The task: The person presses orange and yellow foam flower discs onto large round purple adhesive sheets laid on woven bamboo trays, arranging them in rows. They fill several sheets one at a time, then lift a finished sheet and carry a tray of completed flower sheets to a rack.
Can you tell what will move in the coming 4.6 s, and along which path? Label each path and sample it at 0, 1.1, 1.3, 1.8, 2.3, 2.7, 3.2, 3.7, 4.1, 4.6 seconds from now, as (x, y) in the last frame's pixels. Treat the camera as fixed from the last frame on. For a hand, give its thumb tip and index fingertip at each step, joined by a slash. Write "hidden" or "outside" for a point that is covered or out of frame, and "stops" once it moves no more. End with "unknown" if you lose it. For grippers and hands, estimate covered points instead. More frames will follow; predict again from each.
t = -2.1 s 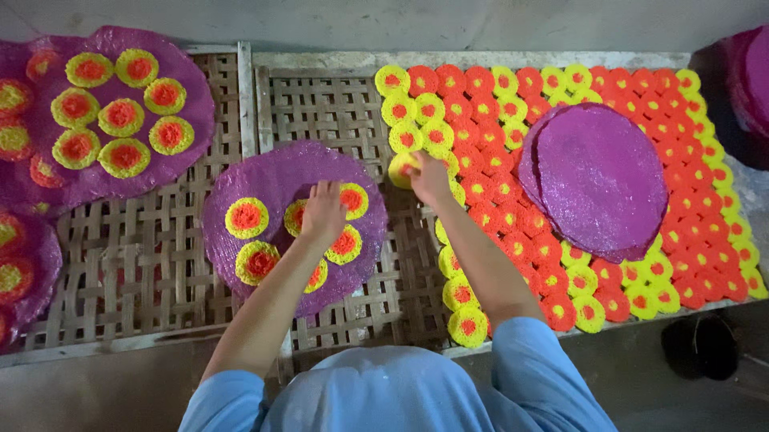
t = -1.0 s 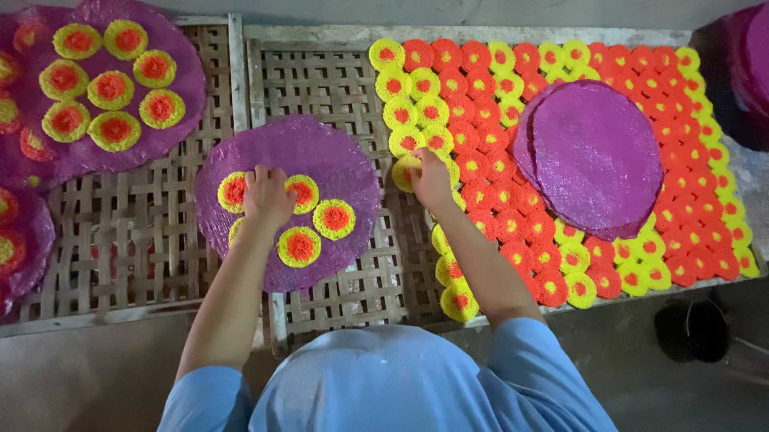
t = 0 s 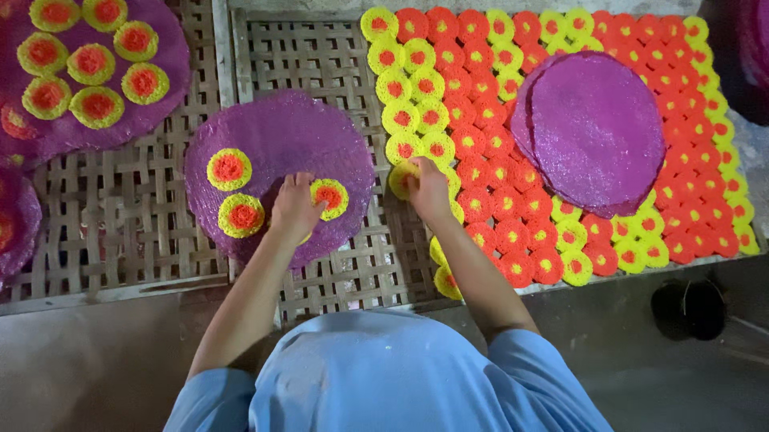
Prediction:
round purple sheet: (279, 180) (279, 180) (279, 180) (279, 180) (279, 180) (279, 180) (292, 191) (282, 200) (281, 207) (301, 196)
yellow disc with orange center: (328, 198) (410, 210) stops
yellow disc with orange center: (302, 234) (297, 228) (358, 259) (417, 245) stops
yellow disc with orange center: (242, 215) (242, 215) (242, 215) (239, 215) (404, 266) (417, 291) (419, 280) stops
yellow disc with orange center: (228, 169) (228, 169) (228, 169) (228, 169) (228, 169) (228, 169) (250, 190) (354, 48) (343, 25) (338, 19)
left hand: (323, 205)/(310, 180) (299, 237)/(293, 226) (355, 276)/(345, 249) (244, 222)/(220, 207) (391, 294)/(380, 264) (245, 236)/(202, 220) (231, 197)/(218, 179) (195, 198)/(194, 182) (198, 208)/(195, 201) (252, 179)/(250, 160)
right hand: (410, 177)/(412, 160) (409, 219)/(416, 195) (387, 242)/(372, 236) (421, 245)/(421, 226) (411, 263)/(403, 252) (424, 293)/(420, 273) (322, 221)/(317, 192) (339, 36)/(343, 23) (343, 9)/outside (275, 143)/(272, 147)

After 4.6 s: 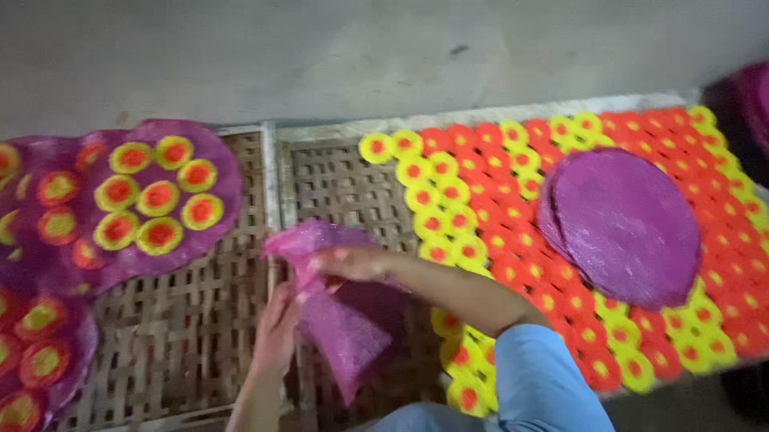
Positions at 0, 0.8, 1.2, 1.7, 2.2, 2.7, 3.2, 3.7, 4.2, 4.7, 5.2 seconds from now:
round purple sheet: (340, 306) (624, 215) (608, 218) stops
round purple sheet: (161, 196) (161, 196) (161, 196) (158, 185) (204, 243) (275, 306) (264, 307) stops
yellow disc with orange center: (173, 151) (173, 151) (173, 151) (173, 151) (230, 224) (289, 263) (325, 231) (336, 150) (340, 144) stops
yellow disc with orange center: (130, 158) (130, 158) (130, 158) (130, 158) (179, 213) (240, 268) (246, 268) (251, 236) (268, 205) (301, 154) (309, 148)
yellow disc with orange center: (118, 193) (118, 193) (118, 193) (118, 193) (137, 239) (197, 304) (197, 304) (197, 304) (197, 304) (202, 297) (207, 300)
yellow disc with orange center: (157, 198) (157, 198) (157, 198) (157, 198) (207, 244) (277, 311) stops
yellow disc with orange center: (197, 175) (197, 175) (197, 175) (197, 175) (259, 247) (292, 267) (324, 287) stops
yellow disc with orange center: (115, 230) (115, 230) (115, 230) (115, 230) (167, 274) (232, 340) stops
left hand: (297, 299)/(294, 278) (299, 344)/(294, 324) (193, 280)/(187, 262) (170, 254)/(167, 242) (259, 294)/(265, 280) (218, 281)/(202, 269) (237, 268)/(225, 260) (233, 239)/(230, 234) (268, 208)/(255, 199) (208, 308)/(193, 282) (208, 310)/(193, 301)
right hand: (318, 260)/(313, 262) (700, 235)/(719, 242) (390, 271)/(400, 243) (342, 313)/(339, 299) (347, 287)/(343, 272) (276, 292)/(287, 266) (320, 218)/(322, 218) (328, 135)/(329, 124) (277, 183)/(275, 192) (305, 141)/(297, 130) (266, 191)/(262, 190)

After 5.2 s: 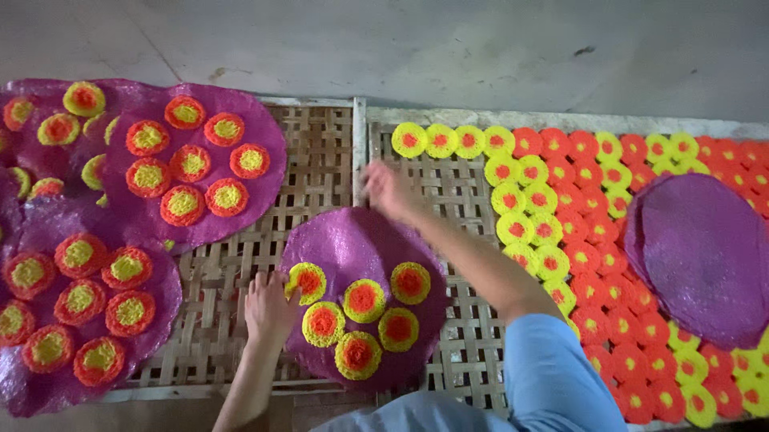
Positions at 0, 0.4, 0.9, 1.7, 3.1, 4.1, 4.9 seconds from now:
yellow disc with orange center: (305, 283) (347, 265) (377, 137) (384, 140) stops
yellow disc with orange center: (364, 300) (364, 300) (367, 296) (451, 227) hidden (478, 170) (478, 170)
yellow disc with orange center: (410, 283) (410, 283) (410, 283) (410, 283) (440, 174) stops
yellow disc with orange center: (398, 329) (398, 329) (398, 329) (398, 329) (402, 328) (444, 198) (414, 172)
yellow disc with orange center: (323, 324) (323, 324) (323, 324) (323, 324) (323, 324) hidden (347, 309)
left hand: (297, 290)/(283, 280) (337, 283)/(314, 259) (356, 296)/(345, 277) (408, 277)/(406, 254) (390, 324)/(394, 299) (359, 304)/(346, 272) (344, 315)/(339, 310)
right hand: (368, 181)/(363, 179) (349, 257)/(343, 253) (377, 126)/(377, 110) (452, 216)/(448, 204) (440, 164)/(443, 148) (441, 190)/(442, 174) (347, 310)/(347, 305)

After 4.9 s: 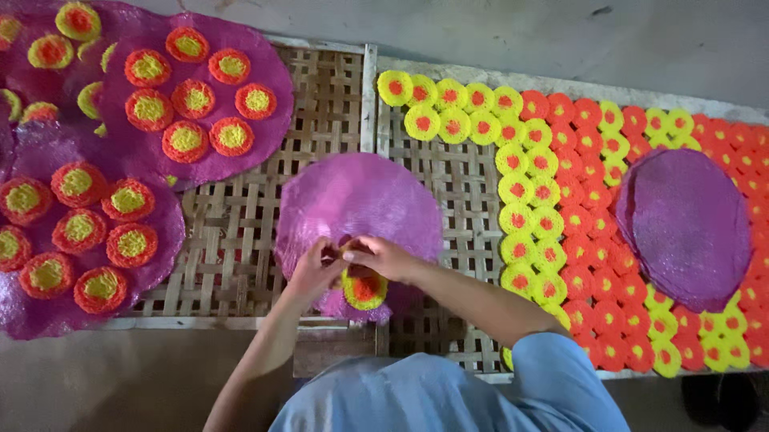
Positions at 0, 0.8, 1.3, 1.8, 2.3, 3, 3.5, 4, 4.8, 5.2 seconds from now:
round purple sheet: (358, 234) (358, 234) (358, 234) (360, 222) (358, 223) (350, 234) (661, 186) (699, 243) stops
yellow disc with orange center: (348, 254) (389, 119) (401, 126) stops
yellow disc with orange center: (364, 288) (366, 285) (371, 278) (451, 234) (486, 164) (497, 171) stops
orange disc with yellow center: (77, 184) (77, 184) (77, 184) (77, 184) (77, 184) (77, 184) (77, 184) (77, 184) (77, 184) (91, 191)
orange disc with yellow center: (131, 245) (131, 245) (131, 245) (131, 245) (131, 245) (131, 245) (131, 245) (131, 245) (131, 245) (259, 255)
orange disc with yellow center: (101, 289) (101, 289) (101, 289) (101, 289) (101, 289) (101, 289) (101, 289) (101, 289) (101, 289) (142, 305)
orange disc with yellow center: (81, 230) (81, 230) (81, 230) (81, 230) (81, 230) (81, 230) (81, 230) (81, 230) (81, 230) (95, 240)
orange disc with yellow center: (47, 275) (47, 275) (47, 275) (47, 275) (47, 275) (47, 275) (47, 275) (47, 275) (47, 275) (77, 289)
orange disc with yellow center: (23, 199) (23, 199) (23, 199) (23, 199) (23, 199) (23, 199) (23, 199) (23, 199) (23, 199) (42, 219)
orange disc with yellow center: (8, 247) (8, 247) (8, 247) (8, 247) (8, 247) (8, 247) (8, 247) (8, 247) (8, 247) (32, 264)
left hand: (345, 259)/(340, 255) (365, 287)/(360, 256) (376, 275)/(362, 267) (377, 297)/(376, 275) (378, 314)/(373, 281) (370, 320)/(369, 288) (321, 317)/(309, 300) (287, 292)/(277, 271) (190, 246)/(175, 237) (174, 231)/(171, 227)
right hand: (349, 255)/(348, 252) (396, 108)/(391, 91) (377, 217)/(384, 219) (457, 222)/(452, 214) (485, 158)/(495, 140) (420, 214)/(425, 204) (751, 235)/outside (711, 228)/(754, 240) (437, 291)/(441, 274) (435, 296)/(435, 280)

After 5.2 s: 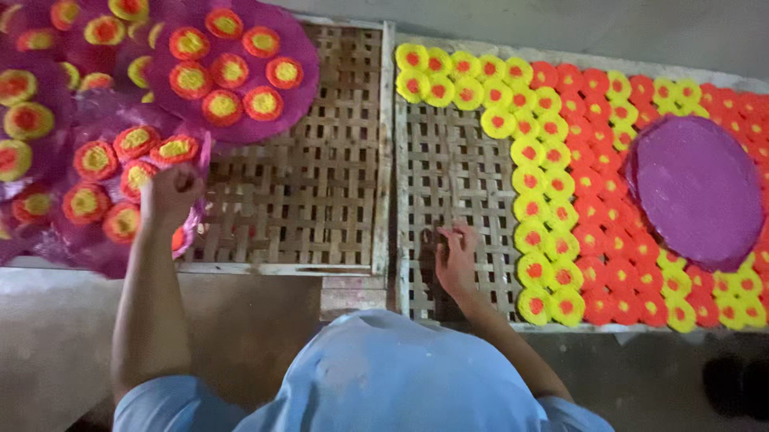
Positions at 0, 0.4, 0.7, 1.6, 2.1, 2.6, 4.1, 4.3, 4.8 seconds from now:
round purple sheet: (130, 186) (355, 204) (359, 221) stops
orange disc with yellow center: (175, 150) (386, 167) (383, 170) (489, 155) stops
orange disc with yellow center: (136, 142) (346, 159) (336, 163) (337, 171) (437, 191) (488, 185) (494, 189) stops
orange disc with yellow center: (283, 196) (402, 203) (410, 211) (410, 211) (410, 211) (398, 218) (496, 222) stops
orange disc with yellow center: (178, 240) (388, 243) (389, 252) (389, 252) (389, 252) (389, 252) (453, 267) (487, 256) (494, 254)
orange disc with yellow center: (139, 179) (360, 199) (360, 207) (360, 207) (360, 207) (360, 207) (360, 207) (357, 211) (379, 223)
orange disc with yellow center: (124, 222) (346, 238) (345, 248) stops
orange disc with yellow center: (96, 160) (309, 180) (315, 189) stops
orange disc with yellow center: (85, 203) (297, 220) (303, 230) stops
left hand: (205, 180)/(202, 178) (363, 181)/(358, 165) (375, 169)/(364, 159) (333, 172)/(313, 158) (424, 207)/(412, 187) (384, 218)/(378, 202) (388, 243)/(381, 221) (352, 222)/(339, 189) (384, 234)/(377, 227)
right hand: (442, 245)/(442, 229) (442, 240)/(441, 225) (434, 219)/(435, 205) (494, 149)/(504, 135) (449, 182)/(439, 182) (496, 183)/(508, 163) (464, 265)/(460, 257) (489, 254)/(496, 241) (437, 253)/(433, 241)

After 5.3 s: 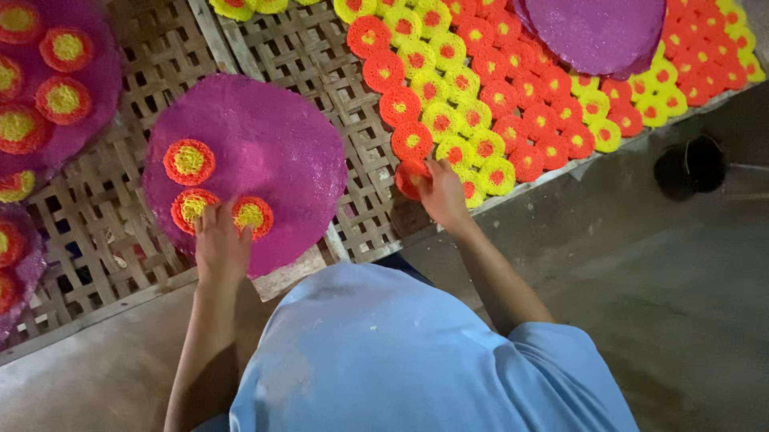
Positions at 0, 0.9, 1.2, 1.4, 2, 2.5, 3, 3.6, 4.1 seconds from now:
round purple sheet: (245, 173) (245, 173) (245, 173) (277, 183) (269, 143) (230, 144) (238, 144) (212, 142) (195, 144)
orange disc with yellow center: (250, 217) (416, 219) (434, 212) (433, 205) stops
orange disc with yellow center: (189, 162) (189, 162) (189, 162) (222, 182) (271, 108) (323, 13) stops
orange disc with yellow center: (195, 211) (195, 211) (195, 211) (244, 229) (232, 180) (188, 171) (208, 175) (294, 115) (333, 48)
left hand: (249, 229)/(229, 199) (255, 212)/(235, 190) (201, 213)/(166, 193) (198, 209)/(186, 205) (185, 154)/(177, 149) (200, 184)/(169, 156) (222, 188)/(209, 180) (166, 209)/(111, 203) (152, 225)/(91, 214)
right hand: (416, 179)/(424, 163) (417, 219)/(417, 208) (441, 215)/(447, 191) (427, 202)/(435, 172) (286, 93)/(281, 89) (322, 5)/outside (237, 162)/(241, 165) (308, 114)/(298, 105) (342, 51)/(340, 25)

